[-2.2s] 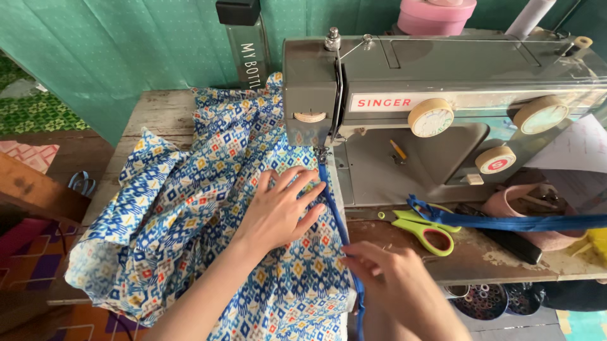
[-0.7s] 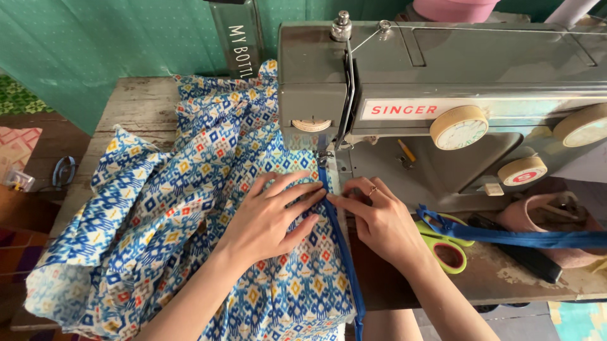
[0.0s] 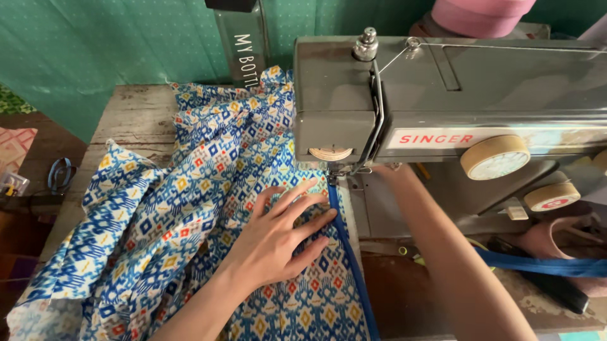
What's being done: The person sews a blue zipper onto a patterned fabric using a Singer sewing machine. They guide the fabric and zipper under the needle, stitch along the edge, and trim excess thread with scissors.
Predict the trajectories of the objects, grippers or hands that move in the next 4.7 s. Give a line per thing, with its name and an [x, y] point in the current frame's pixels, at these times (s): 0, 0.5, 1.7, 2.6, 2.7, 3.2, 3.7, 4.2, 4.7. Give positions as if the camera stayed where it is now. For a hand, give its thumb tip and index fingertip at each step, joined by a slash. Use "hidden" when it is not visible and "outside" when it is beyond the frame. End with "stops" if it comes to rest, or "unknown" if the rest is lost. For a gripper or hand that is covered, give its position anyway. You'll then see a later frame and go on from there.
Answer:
blue patterned fabric: [204, 227] [208, 220] [213, 211] [210, 206] [210, 206] [210, 205] [213, 201] [210, 204] [207, 225]
blue zipper strip: [349, 251] [348, 247] [354, 242] [354, 241] [353, 241] [354, 239] [355, 237] [353, 241] [360, 261]
left hand: [325, 241]/[329, 217] [323, 236]/[329, 212] [320, 212]/[331, 193] [319, 212]/[329, 193] [320, 211]/[330, 193] [317, 208]/[329, 193] [319, 206]/[328, 194] [317, 205]/[328, 193] [320, 224]/[329, 196]
right hand: [355, 131]/[355, 121] [361, 132]/[361, 122] [352, 128]/[352, 119] [351, 126]/[351, 117] [351, 126]/[351, 117] [351, 128]/[350, 119] [349, 127]/[349, 118] [350, 125]/[350, 116] [387, 261]/[356, 236]

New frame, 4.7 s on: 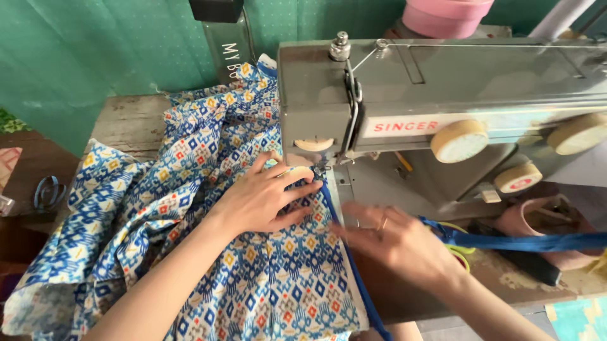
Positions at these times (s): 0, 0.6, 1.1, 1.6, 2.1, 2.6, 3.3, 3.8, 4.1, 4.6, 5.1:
blue patterned fabric: [199, 218] [202, 249] [199, 260] [198, 251] [201, 256] [200, 252] [202, 253] [199, 256] [199, 255] [199, 239] [194, 219]
blue zipper strip: [345, 246] [348, 287] [349, 298] [344, 291] [344, 293] [343, 290] [344, 289] [343, 290] [342, 288] [336, 268] [331, 253]
left hand: [307, 214]/[314, 188] [324, 266]/[328, 230] outside outside outside outside/[337, 340] outside/[339, 340] outside/[344, 339] outside outside/[346, 335] [324, 333]/[338, 320]
right hand: [369, 244]/[340, 222] outside/[353, 330] outside outside outside outside outside outside outside [356, 147]/[353, 137] [353, 115]/[347, 107]

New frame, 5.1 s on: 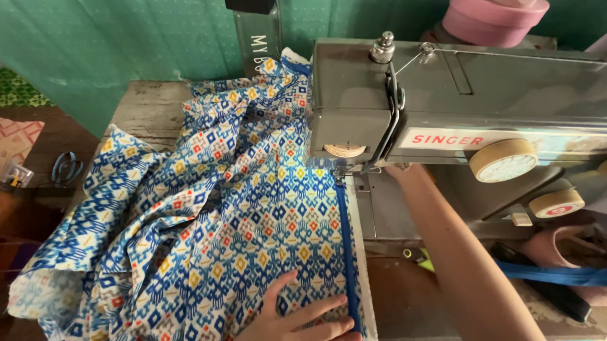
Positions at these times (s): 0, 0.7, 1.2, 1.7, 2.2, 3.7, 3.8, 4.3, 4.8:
blue patterned fabric: [211, 218] [212, 211] [214, 207] [217, 202] [220, 198] [221, 186] [222, 185] [222, 181] [223, 175]
blue zipper strip: [349, 265] [351, 259] [352, 257] [353, 251] [353, 244] [347, 233] [348, 232] [347, 224] [347, 218]
left hand: outside/[352, 337] [336, 336]/[351, 323] [332, 336]/[360, 317] [332, 317]/[355, 301] [332, 309]/[356, 288] [318, 274]/[347, 243] [315, 285]/[346, 243] [314, 278]/[345, 234] [317, 249]/[343, 225]

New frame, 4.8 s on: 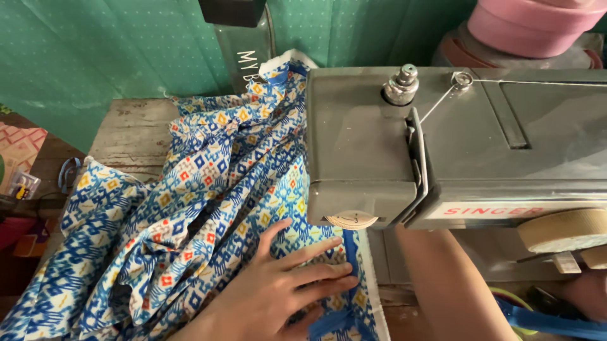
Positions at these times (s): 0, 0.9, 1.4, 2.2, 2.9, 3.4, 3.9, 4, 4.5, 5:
blue patterned fabric: [204, 227] [200, 256] [200, 255] [201, 254] [194, 261] [193, 271] [196, 254] [197, 253] [195, 269] [196, 297]
blue zipper strip: [354, 275] [356, 315] [358, 307] [358, 291] [357, 292] [363, 299] [366, 293] [369, 292] [382, 311] [396, 339]
left hand: [318, 315]/[349, 285] [311, 313]/[351, 286] [312, 307]/[352, 276] [318, 289]/[351, 260] [309, 286]/[344, 255] [316, 284]/[353, 262] [313, 274]/[353, 250] [314, 272]/[354, 249] [315, 282]/[310, 269] [345, 288]/[339, 263]
right hand: [388, 136]/[376, 128] [400, 141]/[386, 132] [393, 143]/[381, 133] [396, 143]/[386, 132] [388, 147]/[380, 136] [381, 149]/[377, 139] [376, 152]/[375, 142] [375, 153]/[374, 143] [382, 191]/[384, 173] [373, 281]/[370, 267]

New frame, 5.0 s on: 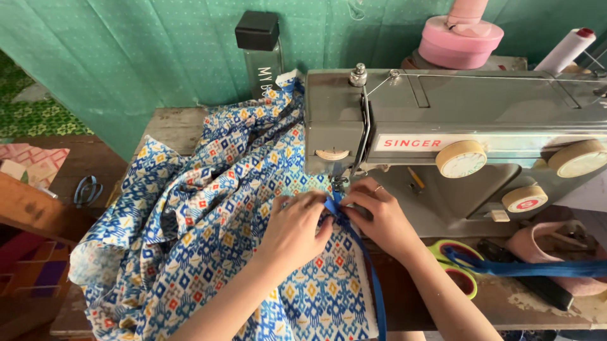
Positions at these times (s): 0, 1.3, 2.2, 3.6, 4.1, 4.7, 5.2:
blue patterned fabric: [226, 218] [223, 205] [229, 200] [217, 209] [217, 209] [216, 209] [212, 202]
blue zipper strip: [363, 251] [348, 245] [350, 242] [342, 239] [343, 240] [343, 242] [338, 235]
left hand: [328, 218]/[324, 202] [325, 223]/[330, 205] [331, 227]/[328, 211] [320, 213]/[323, 196] stops
right hand: [347, 213]/[345, 201] [345, 212]/[345, 202] [346, 214]/[346, 202] [346, 206]/[344, 194] [346, 205]/[343, 192] [346, 205]/[344, 193] [386, 215]/[384, 203]

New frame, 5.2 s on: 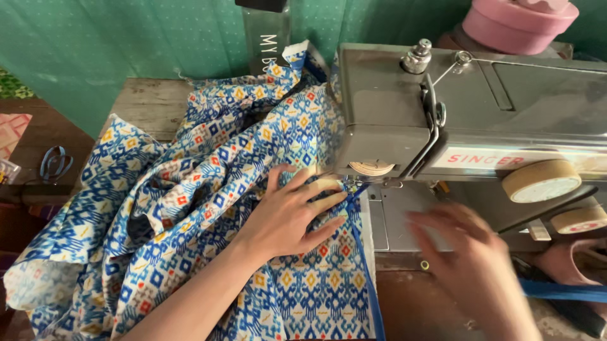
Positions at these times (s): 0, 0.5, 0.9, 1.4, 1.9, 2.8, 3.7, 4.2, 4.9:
blue patterned fabric: [204, 208] [207, 209] [206, 207] [206, 207] [208, 208] [207, 213] [210, 216] [216, 210] [251, 212]
blue zipper strip: [362, 256] [364, 260] [364, 259] [364, 260] [365, 261] [366, 266] [367, 268] [375, 275] [378, 286]
small orange-handled tool: [444, 188] [444, 188] [444, 188] [444, 188] [444, 188] [444, 188] [444, 188] [512, 220] outside
left hand: [340, 221]/[341, 197] [342, 218]/[340, 199] [341, 218]/[341, 199] [343, 222]/[344, 202] [342, 223]/[344, 202] [341, 223]/[343, 202] [342, 223]/[343, 202] [347, 223]/[351, 202] [352, 229]/[357, 206]
right hand: [421, 232]/[420, 218] [538, 278]/[550, 262] [535, 288]/[523, 257] [541, 285]/[525, 254] [550, 277]/[545, 255] [532, 277]/[549, 256] [521, 273]/[531, 258] [444, 208]/[440, 187] outside

